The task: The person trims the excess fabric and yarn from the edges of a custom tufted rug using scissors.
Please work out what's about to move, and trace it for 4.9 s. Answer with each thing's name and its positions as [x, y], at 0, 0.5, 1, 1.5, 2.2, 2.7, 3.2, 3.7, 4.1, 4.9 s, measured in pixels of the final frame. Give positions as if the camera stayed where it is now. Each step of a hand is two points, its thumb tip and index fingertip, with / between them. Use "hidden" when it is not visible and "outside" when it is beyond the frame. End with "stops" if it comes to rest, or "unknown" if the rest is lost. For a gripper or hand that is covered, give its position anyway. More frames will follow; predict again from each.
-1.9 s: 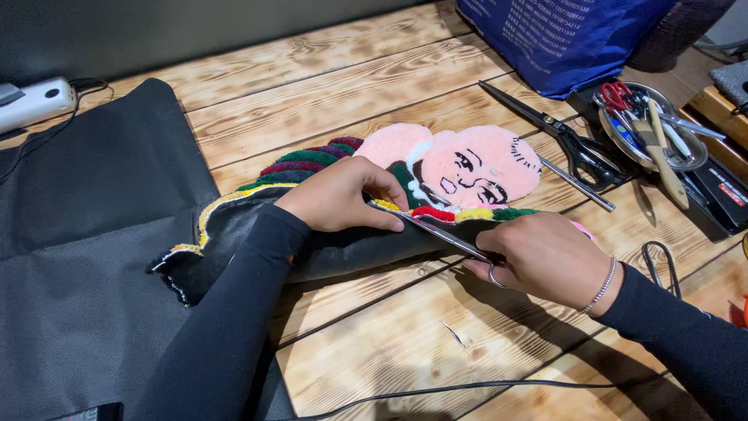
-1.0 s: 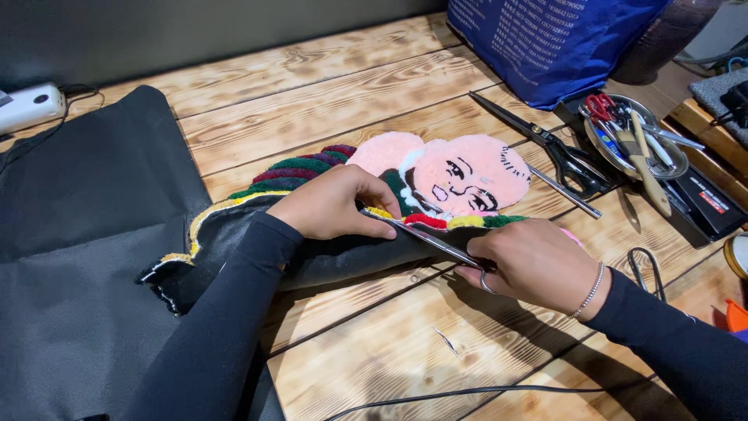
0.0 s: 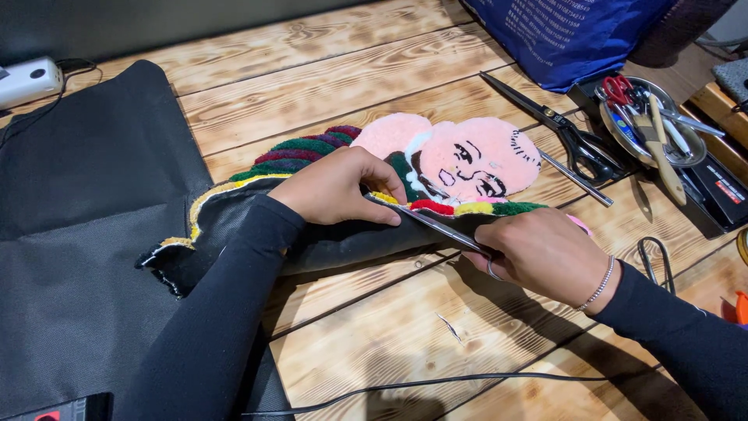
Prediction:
right hand: [472, 261]/[494, 253] [462, 274]/[497, 259] [465, 279]/[498, 258] [464, 277]/[495, 260] [459, 273]/[494, 260] [464, 267]/[499, 255] [467, 282]/[500, 261] [464, 276]/[499, 258] stops

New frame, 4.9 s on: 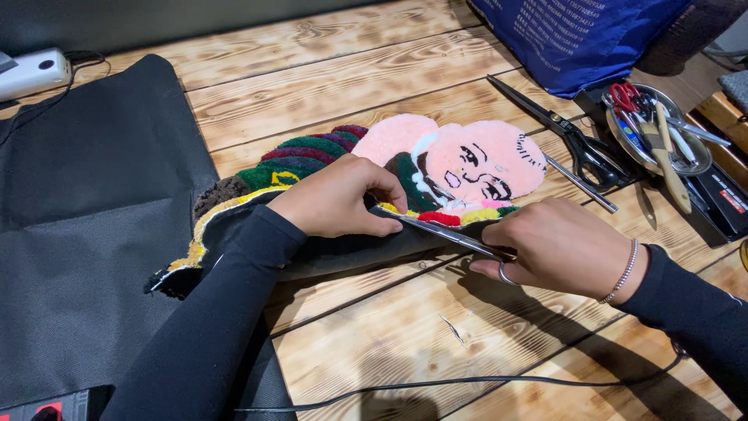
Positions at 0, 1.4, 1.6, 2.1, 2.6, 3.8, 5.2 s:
colorful tufted figure rug: [382, 210] [381, 212] [380, 210] [380, 211] [380, 210] [397, 178] [394, 189]
slim silver scissors: [463, 241] [463, 241] [460, 237] [462, 238] [461, 235] [435, 240] [465, 244]
left hand: [395, 230]/[400, 211] [390, 227]/[395, 211] [389, 226]/[393, 211] [389, 228]/[395, 209] [389, 228]/[396, 210] [379, 214]/[372, 194] [387, 226]/[398, 207]
right hand: [474, 276]/[508, 254] [473, 279]/[509, 253] [471, 272]/[503, 251] [477, 276]/[506, 251] [476, 268]/[505, 247] [477, 290]/[488, 268] [488, 280]/[506, 253]

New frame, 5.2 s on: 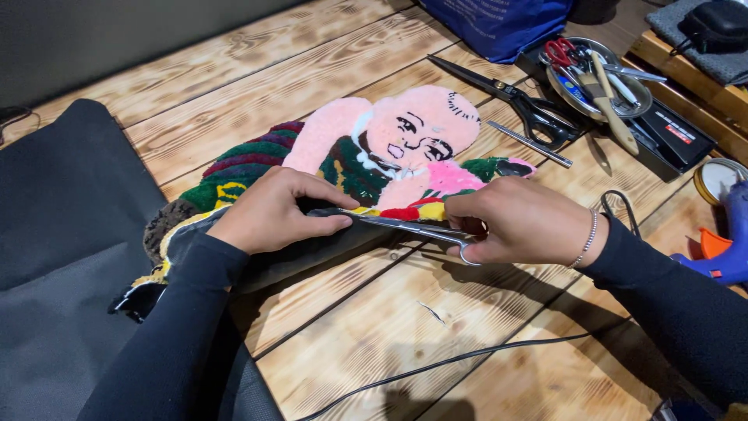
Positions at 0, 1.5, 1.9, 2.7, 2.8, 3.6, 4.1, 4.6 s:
right hand: [450, 260]/[464, 230] [457, 255]/[456, 230] [460, 250]/[460, 231] [450, 261]/[460, 239] [445, 259]/[456, 237] [444, 260]/[450, 242] [436, 267]/[449, 242] [436, 269]/[449, 247]

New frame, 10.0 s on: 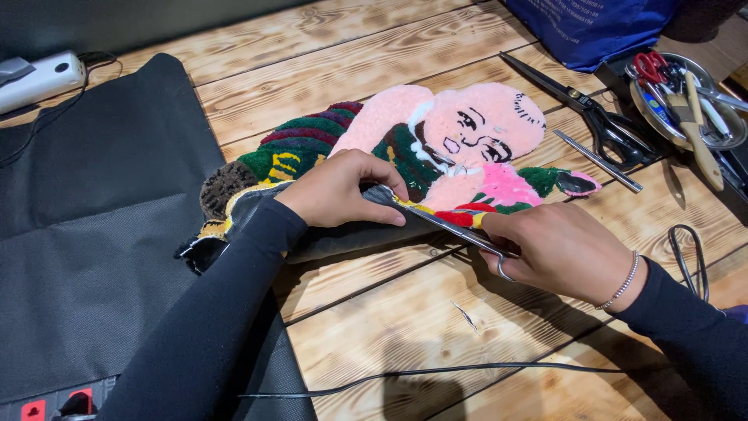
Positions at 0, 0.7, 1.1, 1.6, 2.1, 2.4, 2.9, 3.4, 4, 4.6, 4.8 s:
colorful tufted figure rug: [397, 168] [389, 168] [390, 168] [388, 166] [385, 167] [385, 167] [383, 167] [380, 167] [379, 178] stops
slim silver scissors: [465, 234] [492, 187] [478, 182] [478, 178] [464, 170] [462, 171] [461, 172] [450, 177] [436, 179] [444, 170] [446, 169]
left hand: [400, 224]/[401, 202] [393, 222]/[394, 201] [393, 223]/[394, 202] [398, 230]/[398, 209] [400, 232]/[397, 213] [400, 233]/[398, 213] [399, 233]/[396, 214] [421, 245]/[430, 178] [429, 293]/[463, 213] [420, 275]/[438, 215] [416, 264]/[418, 205]
right hand: [482, 262]/[496, 239] [508, 202]/[493, 218] [496, 173]/[479, 186] [489, 176]/[472, 187] [512, 153]/[452, 174] [545, 124]/[447, 182] [525, 133]/[456, 183] [473, 155]/[438, 186] [456, 162]/[424, 190] [471, 152]/[433, 181] [461, 167]/[439, 184]

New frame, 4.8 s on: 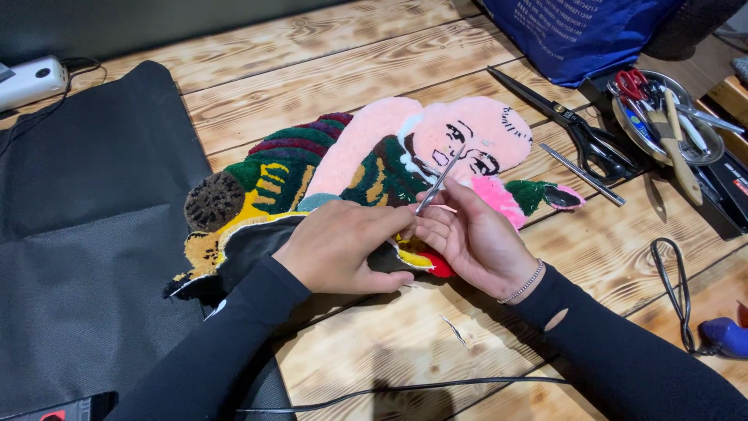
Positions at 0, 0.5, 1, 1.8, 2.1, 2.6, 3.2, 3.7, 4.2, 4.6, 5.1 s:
slim silver scissors: [438, 182] [459, 192] [444, 283] [453, 269] [456, 266] [459, 263] [454, 269] stops
left hand: [408, 280]/[411, 220] [398, 269]/[395, 230] [392, 255]/[396, 234] [393, 254]/[399, 228] [394, 254]/[398, 230] [392, 252]/[398, 231] [393, 255]/[396, 232] stops
right hand: [453, 181]/[431, 198] [451, 234]/[452, 236] [456, 342]/[495, 307] [478, 312]/[488, 283] [486, 307]/[492, 279] [491, 300]/[489, 271] [487, 307]/[492, 284] [474, 314]/[483, 286] [477, 314]/[490, 285] [483, 308]/[485, 280] [488, 303]/[487, 278]

